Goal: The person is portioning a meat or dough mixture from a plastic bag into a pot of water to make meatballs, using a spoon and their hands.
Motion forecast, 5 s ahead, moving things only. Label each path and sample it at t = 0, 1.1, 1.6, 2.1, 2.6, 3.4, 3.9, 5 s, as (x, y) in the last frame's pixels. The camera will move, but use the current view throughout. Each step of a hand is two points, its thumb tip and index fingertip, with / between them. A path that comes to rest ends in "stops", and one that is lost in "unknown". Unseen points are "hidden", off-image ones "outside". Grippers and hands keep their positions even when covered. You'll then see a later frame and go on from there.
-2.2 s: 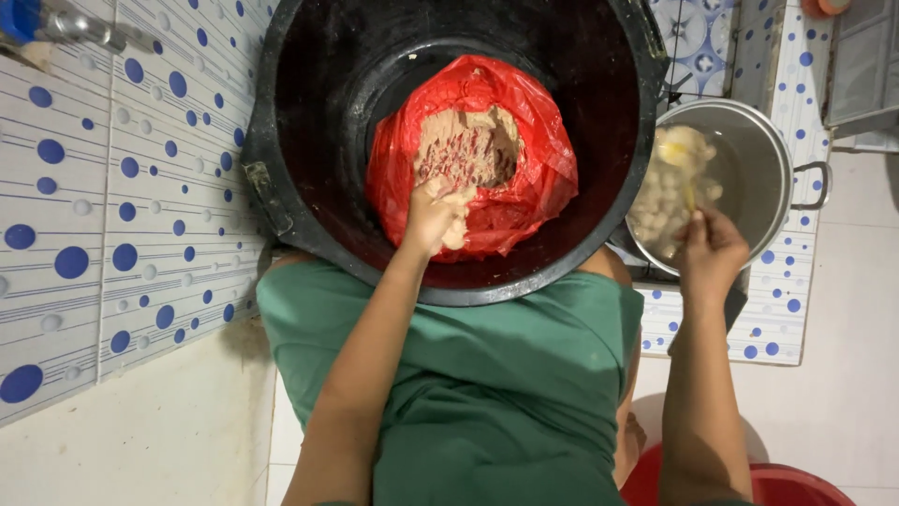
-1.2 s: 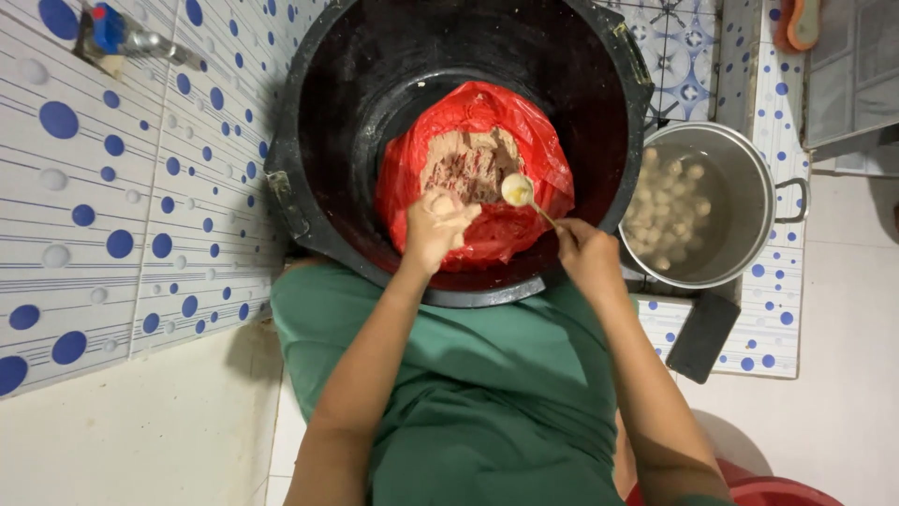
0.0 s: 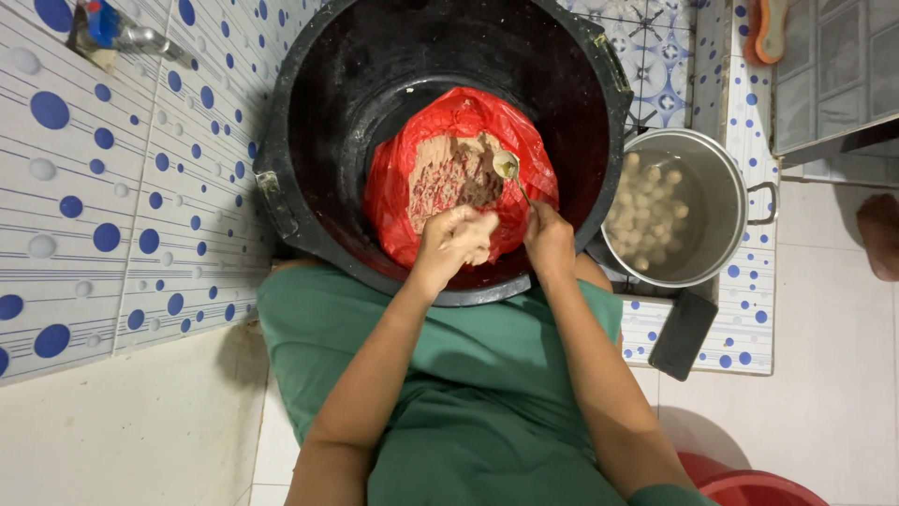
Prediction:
gold spoon: (518, 184) (517, 184) (517, 191) (487, 224) (495, 252) (648, 226) (568, 214) (473, 255)
handful of meat paste: (473, 236) (468, 241) (462, 239) (465, 247) (458, 238) (450, 227) (458, 234) (441, 245)
left hand: (489, 231)/(486, 226) (486, 232)/(476, 231) (485, 234)/(482, 213) (485, 230)/(475, 236) (465, 233)/(463, 227) (453, 228)/(454, 226) (473, 208)/(448, 215) (414, 204)/(445, 213)
right hand: (535, 211)/(532, 204) (534, 209)/(531, 203) (542, 224)/(535, 217) (529, 266)/(523, 254) (527, 273)/(517, 268) (662, 244)/(658, 240) (596, 241)/(586, 246) (508, 293)/(497, 277)

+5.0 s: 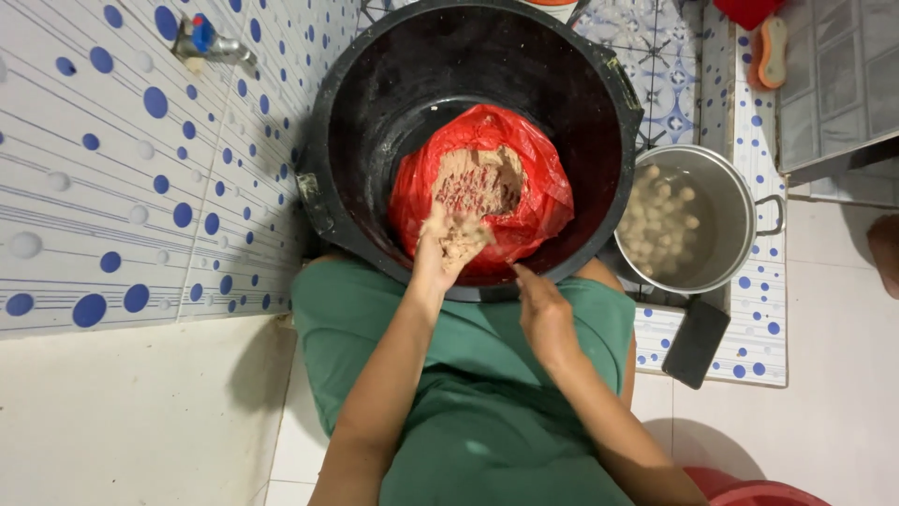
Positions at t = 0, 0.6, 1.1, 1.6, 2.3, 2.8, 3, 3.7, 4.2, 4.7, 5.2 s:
gold spoon: (492, 247) (468, 274) (514, 211) (521, 189) (521, 190) (519, 191) (519, 191) (519, 190) (519, 189) (518, 185) (499, 231)
handful of meat paste: (461, 242) (452, 252) (445, 241) (465, 244) (468, 244) (469, 255) (469, 252) (471, 252) (473, 245) (470, 248) (476, 258)
left hand: (437, 203)/(465, 212) (445, 220)/(449, 227) (458, 223)/(451, 221) (475, 235)/(476, 234) (485, 240)/(473, 234) (486, 245)/(478, 245) (494, 240)/(480, 242) (492, 244)/(480, 246) (502, 244)/(493, 231) (480, 231)/(479, 223) (489, 248)/(481, 245)
right hand: (523, 284)/(513, 267) (517, 311)/(497, 290) (542, 243)/(533, 228) (539, 217)/(534, 206) (539, 215)/(534, 206) (538, 216)/(532, 208) (538, 216)/(533, 207) (537, 216)/(532, 206) (536, 215)/(532, 207) (539, 217)/(534, 206) (545, 274)/(536, 262)

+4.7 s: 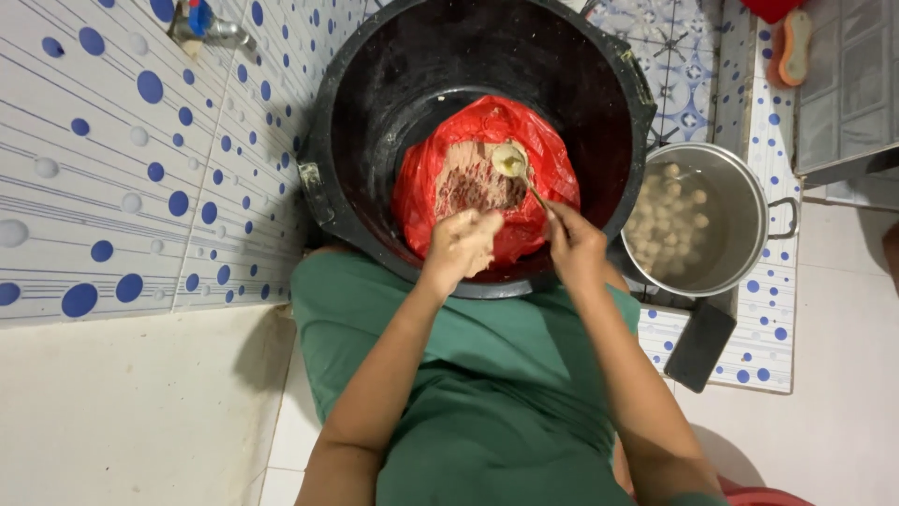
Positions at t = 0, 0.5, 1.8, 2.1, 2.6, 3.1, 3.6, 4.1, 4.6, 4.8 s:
gold spoon: (527, 181) (507, 229) (678, 242) (686, 214) (511, 265) (516, 251) (539, 190) stops
handful of meat paste: (476, 245) (482, 255) (466, 238) (469, 237) (488, 236) (456, 214) (470, 232) (486, 225) stops
left hand: (487, 227)/(486, 219) (496, 245)/(487, 242) (471, 232)/(471, 223) (473, 225)/(464, 219) (505, 240)/(504, 221) (456, 205)/(456, 193) (495, 220)/(482, 227) (504, 232)/(504, 214) (500, 222)/(496, 222) (506, 231)/(504, 211)
right hand: (547, 214)/(542, 204) (553, 275)/(544, 262) (687, 260)/(685, 255) (693, 241)/(690, 236) (545, 273)/(536, 275) (545, 261)/(539, 262) (555, 213)/(551, 206) stops

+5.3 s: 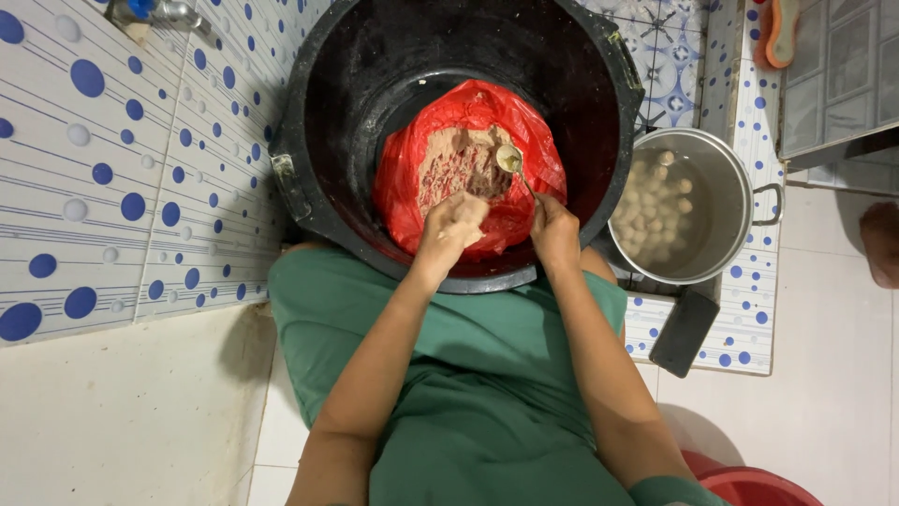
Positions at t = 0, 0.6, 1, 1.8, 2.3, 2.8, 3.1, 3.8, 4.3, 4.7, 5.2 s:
gold spoon: (520, 176) (520, 177) (521, 181) (485, 230) (551, 225) (656, 232) (671, 207) (495, 251) (496, 251) (505, 246) (488, 257)
handful of meat paste: (466, 221) (471, 234) (465, 225) (461, 235) (455, 228) (454, 228) (456, 226) (458, 231) (449, 231) (448, 236) (447, 249)
pale meatball: hidden (460, 215) (457, 215) (452, 217) (531, 200) hidden hidden hidden hidden hidden hidden
left hand: (481, 215)/(480, 204) (487, 222)/(478, 232) (492, 221)/(485, 209) (481, 230)/(474, 227) (462, 233)/(461, 231) (461, 232)/(460, 229) (466, 227)/(461, 226) (461, 233)/(452, 201) (458, 223)/(438, 198) (468, 217)/(447, 209) (461, 212)/(462, 218)
right hand: (539, 203)/(535, 194) (538, 202)/(534, 195) (544, 212)/(539, 204) (517, 259)/(510, 250) (583, 252)/(569, 255) (669, 249)/(666, 245) (679, 236)/(676, 232) (521, 282)/(513, 268) (521, 281)/(512, 273) (535, 281)/(526, 270) (520, 292)/(508, 282)

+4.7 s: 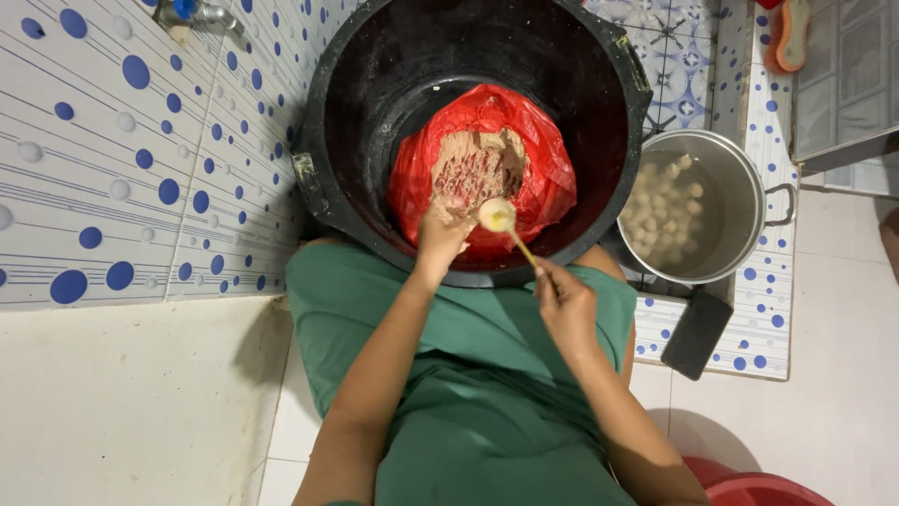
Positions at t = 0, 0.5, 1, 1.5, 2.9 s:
gold spoon: (513, 236) (497, 247) (498, 253) (501, 248) (488, 232)
handful of meat paste: (458, 229) (458, 242) (462, 248) (462, 242) (454, 229)
left hand: (478, 211)/(458, 203) (471, 206)/(472, 211) (479, 196)/(476, 230) (471, 199)/(458, 226) (454, 198)/(464, 191)
right hand: (542, 270)/(533, 260) (528, 281)/(516, 271) (531, 287)/(521, 272) (526, 277)/(515, 270) (541, 279)/(524, 262)

